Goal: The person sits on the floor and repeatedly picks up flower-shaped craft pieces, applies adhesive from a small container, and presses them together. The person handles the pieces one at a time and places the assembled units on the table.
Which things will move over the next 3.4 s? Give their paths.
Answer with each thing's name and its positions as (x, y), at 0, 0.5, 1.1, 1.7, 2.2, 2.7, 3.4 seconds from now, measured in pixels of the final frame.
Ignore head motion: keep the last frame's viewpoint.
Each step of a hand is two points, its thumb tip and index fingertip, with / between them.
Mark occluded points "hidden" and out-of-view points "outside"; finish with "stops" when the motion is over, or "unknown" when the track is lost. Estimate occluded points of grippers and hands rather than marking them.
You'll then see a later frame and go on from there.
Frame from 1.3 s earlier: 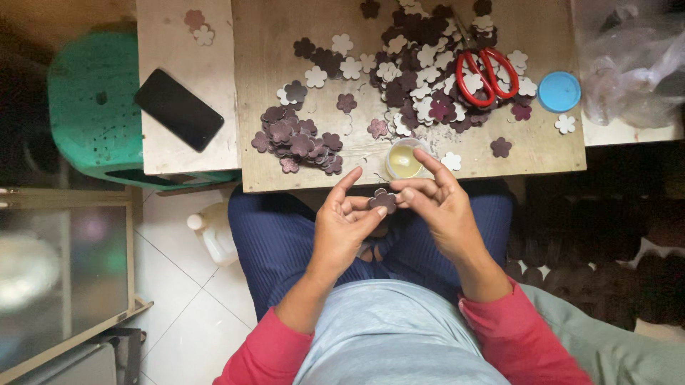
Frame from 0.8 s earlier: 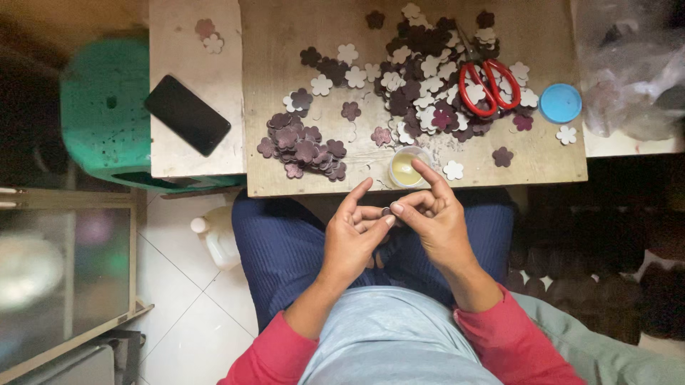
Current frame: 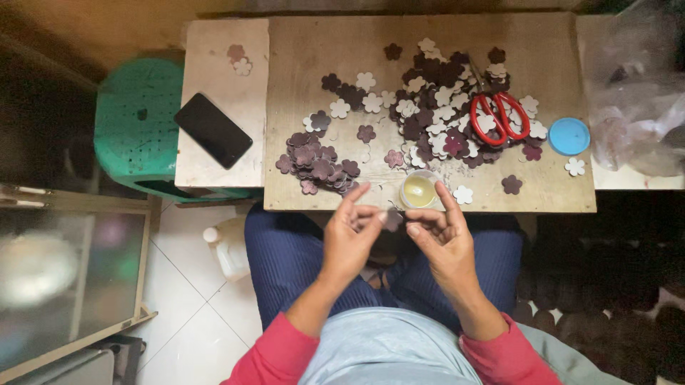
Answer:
dark maroon layered flower piece: (392, 219) (304, 140) hidden hidden hidden hidden hidden
maroon flower cutout with white back: hidden hidden hidden (423, 190) (380, 235) (369, 229) (381, 224)
left hand: (384, 216)/(368, 184) (313, 140)/(301, 116) (393, 202)/(393, 186) (407, 207)/(401, 182) (375, 232)/(380, 229) (369, 231)/(370, 215) (369, 227)/(365, 199)
right hand: (413, 231)/(438, 187) (439, 223)/(459, 188) (409, 135)/(414, 80) (437, 192)/(460, 147) (416, 216)/(429, 192) (401, 213)/(418, 190) (421, 247)/(411, 230)

